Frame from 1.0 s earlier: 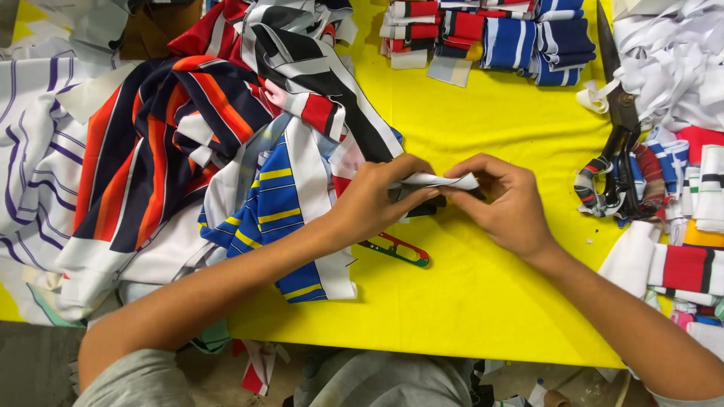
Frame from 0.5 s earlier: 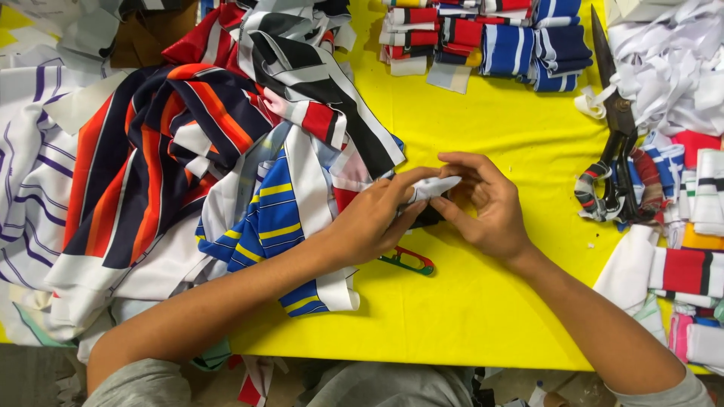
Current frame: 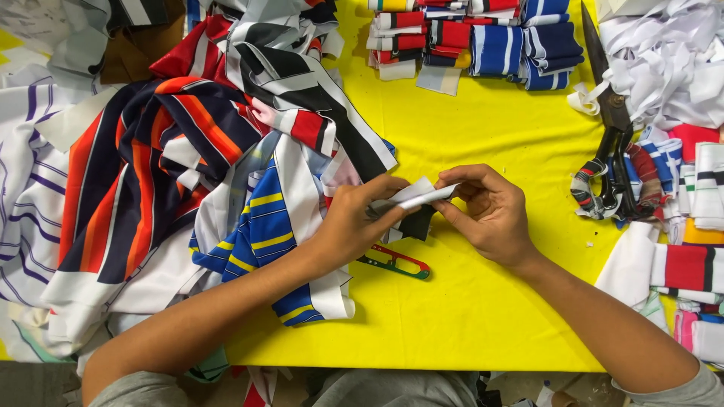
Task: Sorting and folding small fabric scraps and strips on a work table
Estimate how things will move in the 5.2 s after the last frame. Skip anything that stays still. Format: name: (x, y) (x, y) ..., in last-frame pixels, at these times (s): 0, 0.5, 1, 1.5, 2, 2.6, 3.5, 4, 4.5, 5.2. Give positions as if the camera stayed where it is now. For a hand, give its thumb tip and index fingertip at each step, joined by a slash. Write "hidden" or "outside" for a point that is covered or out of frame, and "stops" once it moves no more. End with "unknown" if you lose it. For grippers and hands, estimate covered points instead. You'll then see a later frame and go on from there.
black and white fabric strip: (420, 201) (425, 206) (418, 198) (420, 210) (419, 209) (417, 213) (419, 213) (452, 174) (458, 163) (456, 159)
left hand: (413, 210)/(415, 180) (414, 210)/(416, 200) (419, 212)/(414, 186) (410, 213)/(419, 197) (416, 224)/(420, 206) (415, 214)/(418, 205) (415, 218)/(422, 205) (402, 200)/(410, 181) (368, 190)/(387, 156) (384, 173)/(385, 157)
right hand: (436, 207)/(443, 177) (437, 204)/(442, 195) (434, 203)/(438, 185) (429, 209)/(437, 206) (429, 207)/(430, 198) (431, 209)/(428, 203) (435, 209)/(438, 202) (529, 136)/(533, 131) (550, 132)/(553, 125) (536, 127)/(542, 122)

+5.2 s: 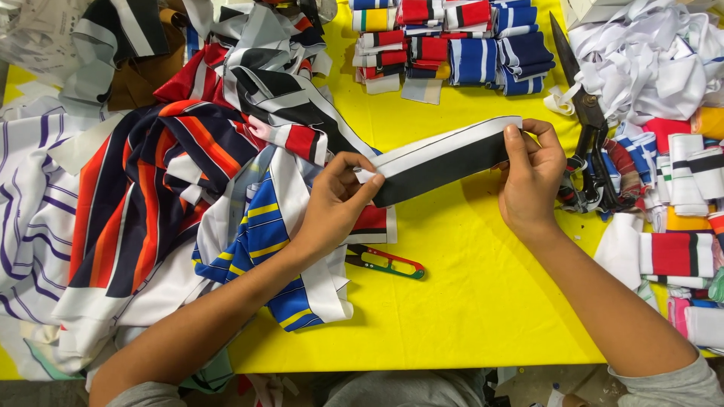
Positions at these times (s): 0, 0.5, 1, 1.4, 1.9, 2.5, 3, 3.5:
black and white fabric strip: (439, 162) (437, 157) (413, 192) (412, 196) (410, 202) (410, 192) stops
left hand: (372, 177)/(373, 163) (376, 167)/(386, 181) (394, 185)/(398, 193) (403, 204)/(405, 194) (407, 214)/(408, 201) (406, 218)/(406, 198) (407, 218)/(410, 192) (401, 207)/(399, 199)
right hand: (512, 128)/(517, 124) (502, 138)/(500, 136) (428, 202)/(439, 187) (420, 210)/(429, 197) (420, 213)/(426, 198) (428, 212)/(427, 197) (430, 202)/(433, 185) (426, 208)/(436, 192)

